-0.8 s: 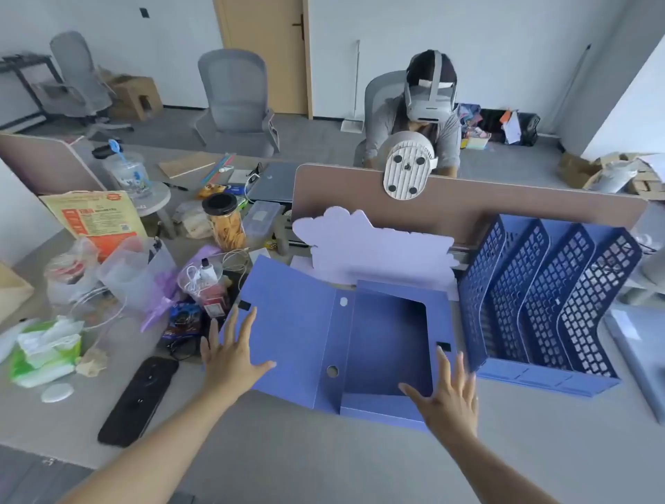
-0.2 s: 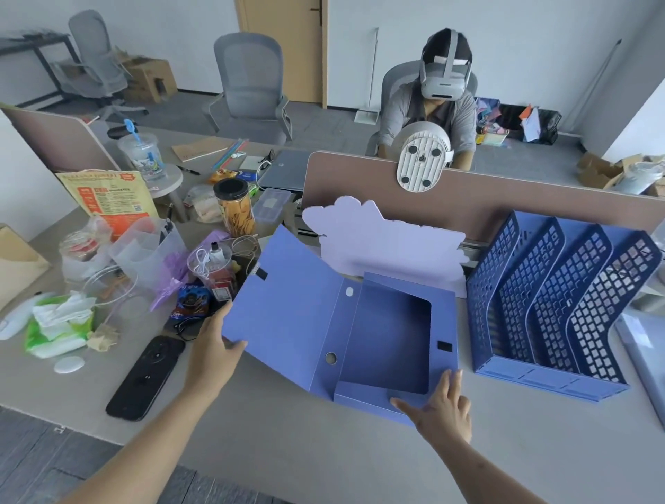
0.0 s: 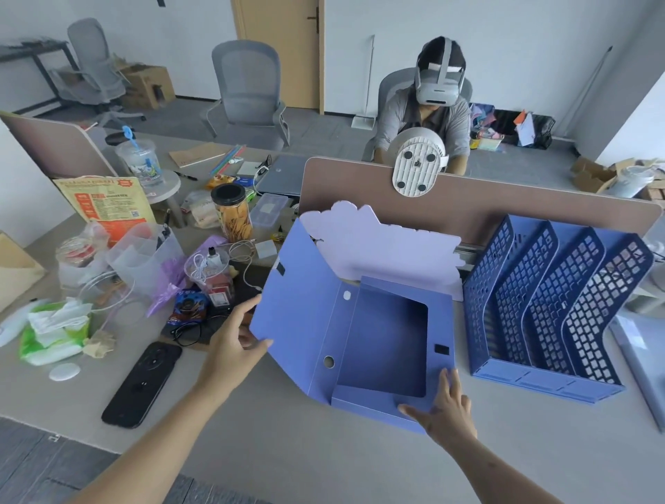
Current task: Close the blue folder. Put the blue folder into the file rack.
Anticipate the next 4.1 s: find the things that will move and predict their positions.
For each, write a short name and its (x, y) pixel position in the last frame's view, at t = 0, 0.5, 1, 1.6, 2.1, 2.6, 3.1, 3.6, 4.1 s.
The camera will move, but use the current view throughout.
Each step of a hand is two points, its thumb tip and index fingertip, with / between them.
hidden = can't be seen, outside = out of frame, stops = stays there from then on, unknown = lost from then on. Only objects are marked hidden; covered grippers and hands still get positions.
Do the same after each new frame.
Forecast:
blue box folder: (353, 333) (392, 341) (400, 340) (407, 351) (406, 352) (393, 352) (451, 289) (582, 303) (595, 280)
left hand: (270, 342)/(266, 300) (377, 329)/(374, 297) (398, 352)/(350, 310) (416, 377)/(378, 318) (418, 377)/(380, 317) (394, 379)/(366, 316) (431, 336)/(402, 250) (589, 268)/(544, 216) (620, 240)/(576, 180)
right hand: (399, 402)/(446, 367) (426, 313)/(432, 296) (421, 349)/(446, 321) (430, 377)/(454, 347) (434, 385)/(454, 351) (436, 369)/(435, 366) (503, 300)/(515, 280) (616, 317)/outside (603, 293)/(658, 276)

